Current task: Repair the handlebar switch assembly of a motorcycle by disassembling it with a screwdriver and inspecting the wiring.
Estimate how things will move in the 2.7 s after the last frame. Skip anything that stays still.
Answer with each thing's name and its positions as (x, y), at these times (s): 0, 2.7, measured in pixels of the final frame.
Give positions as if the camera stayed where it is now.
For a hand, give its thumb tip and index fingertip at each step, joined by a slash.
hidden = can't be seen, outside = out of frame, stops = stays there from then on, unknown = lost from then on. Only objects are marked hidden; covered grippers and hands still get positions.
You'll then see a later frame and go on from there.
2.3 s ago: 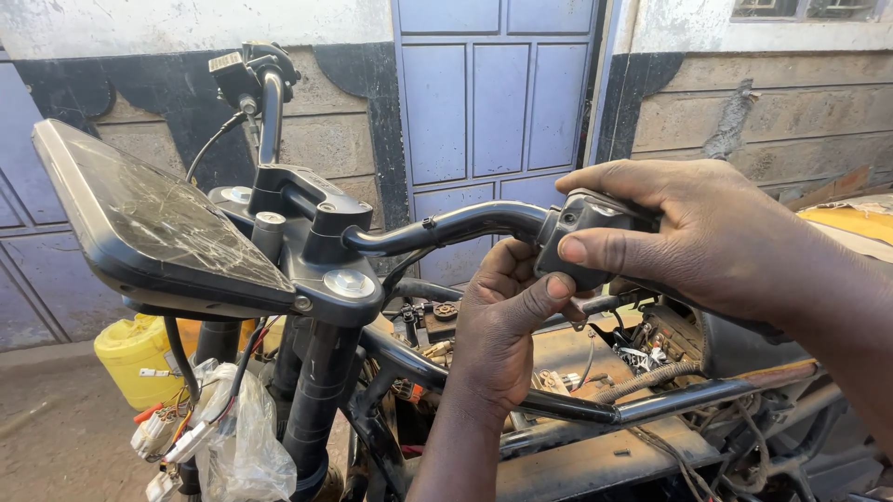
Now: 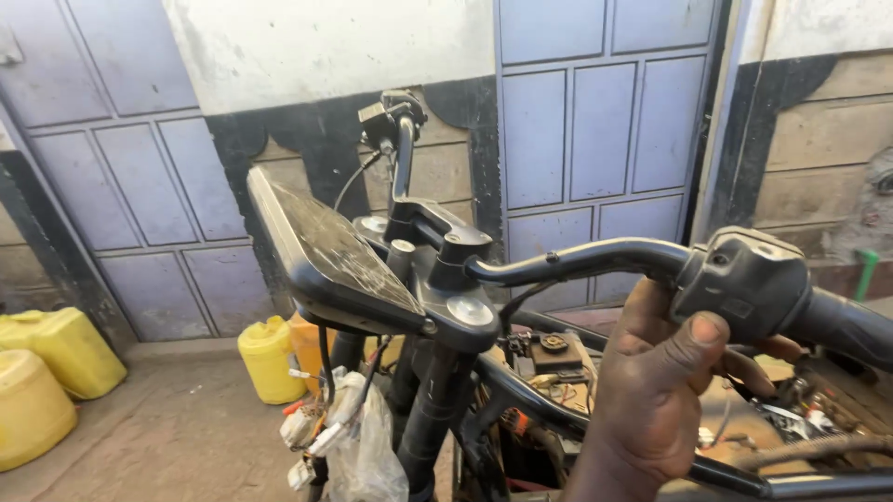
left hand: (730, 482)/(721, 403) outside/(873, 337)
right hand: (772, 345)/(739, 286) outside

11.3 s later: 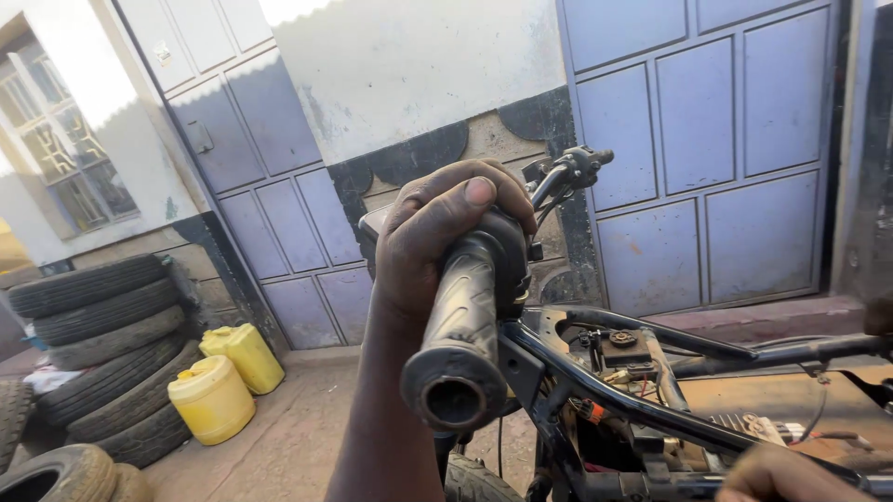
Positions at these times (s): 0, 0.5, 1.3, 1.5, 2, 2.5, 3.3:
thin metal screwdriver shaft: hidden (675, 224) (796, 261) (797, 255) (785, 262) (799, 251) (805, 259)
left hand: (486, 193)/(530, 225) (563, 183)/(597, 223) (716, 188)/(684, 226) (701, 197)/(650, 258) (685, 201)/(659, 252) (693, 203)/(656, 254) (698, 205)/(662, 256)

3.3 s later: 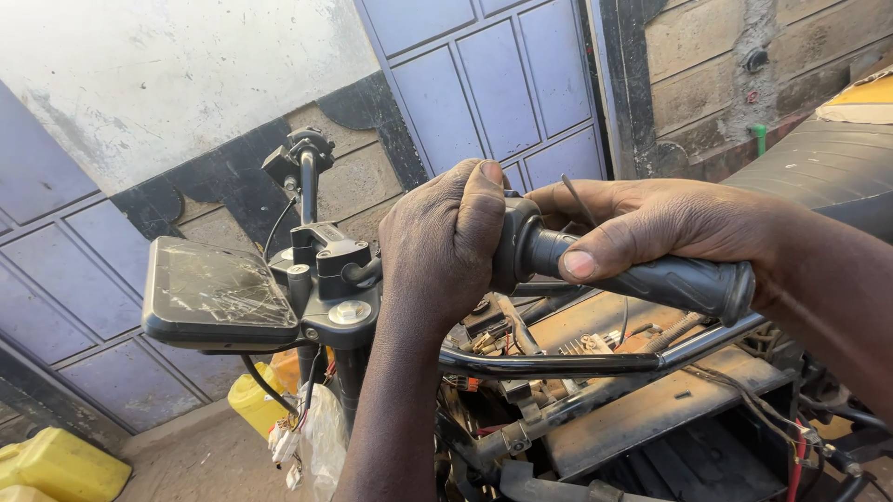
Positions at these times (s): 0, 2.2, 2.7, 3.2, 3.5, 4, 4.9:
thin metal screwdriver shaft: (579, 201) hidden (502, 175) (520, 186) (522, 181) (522, 185) (538, 181)
left hand: (487, 169)/(472, 225) (496, 151)/(501, 201) (467, 172)/(501, 186) (476, 263)/(505, 187) (478, 264)/(503, 194) (472, 261)/(510, 198) (491, 263)/(518, 197)
right hand: (573, 265)/(501, 235) (468, 383)/(505, 421) (472, 201)/(499, 200) (510, 283)/(519, 245) (511, 278)/(538, 243) (515, 278)/(486, 237) (530, 278)/(543, 236)

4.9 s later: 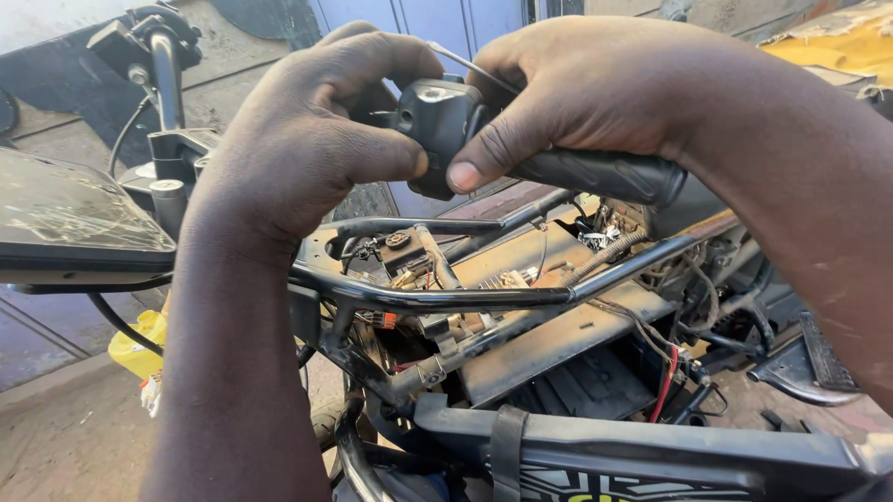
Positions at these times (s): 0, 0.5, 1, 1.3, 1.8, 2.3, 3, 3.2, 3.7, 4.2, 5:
thin metal screwdriver shaft: (472, 67) (455, 78) (461, 72) (459, 78) (476, 66) (476, 75) (486, 61) (479, 64) (484, 43) (482, 35) (510, 29)
left hand: (410, 170)/(446, 88) (408, 173)/(437, 79) (395, 169)/(435, 79) (402, 173)/(428, 73) (411, 178)/(427, 71) (420, 175)/(436, 67) (423, 175)/(434, 73) (416, 171)/(437, 62) (413, 166)/(402, 64) (462, 201)/(431, 131) (399, 164)/(414, 157)
right hand: (457, 190)/(474, 146) (451, 189)/(435, 148) (442, 183)/(441, 148) (441, 184)/(419, 147) (453, 181)/(466, 138) (455, 176)/(423, 140) (464, 182)/(464, 151) (459, 175)/(425, 125) (455, 180)/(441, 94) (459, 69)/(430, 93) (482, 70)/(450, 76)

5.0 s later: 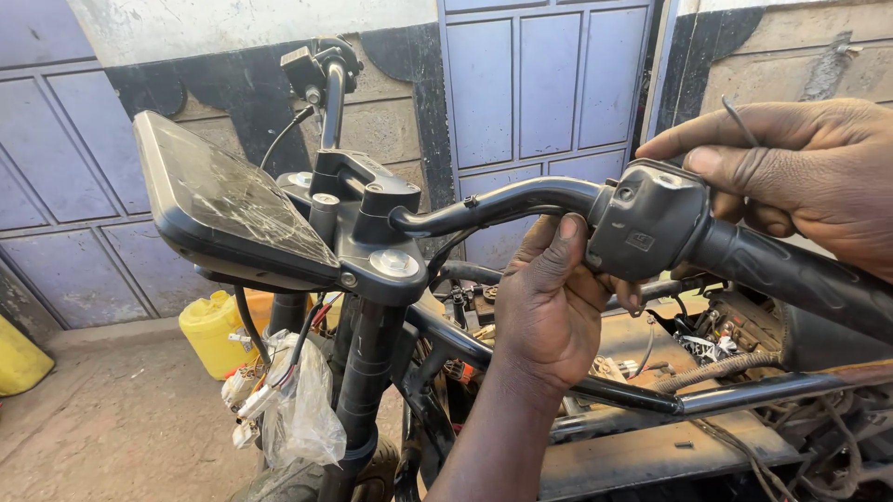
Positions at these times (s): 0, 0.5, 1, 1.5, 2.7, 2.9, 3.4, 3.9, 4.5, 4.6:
thin metal screwdriver shaft: (741, 123) (717, 163) (735, 165) (739, 186) (758, 193) (752, 194) (767, 193) (769, 187) stops
black wired switch housing half: hidden (617, 297) (584, 333) (582, 337) (598, 352) (582, 345) (567, 349) stops
left hand: (578, 225)/(595, 222) (586, 265)/(608, 244) (619, 385)/(523, 261) (644, 378)/(549, 308) (619, 419)/(557, 295) (645, 390)/(555, 309) (628, 377)/(548, 312) (627, 373)/(535, 302) (627, 369)/(544, 308) (625, 369)/(544, 307)
right hand: (695, 155)/(650, 154) (681, 202)/(679, 234) (706, 176)/(689, 193) (720, 180)/(682, 175) (725, 193)/(690, 185) (720, 194)/(684, 184) (727, 186)/(693, 187) (733, 184)/(692, 196) (722, 183)/(689, 195) (723, 185)/(691, 196)

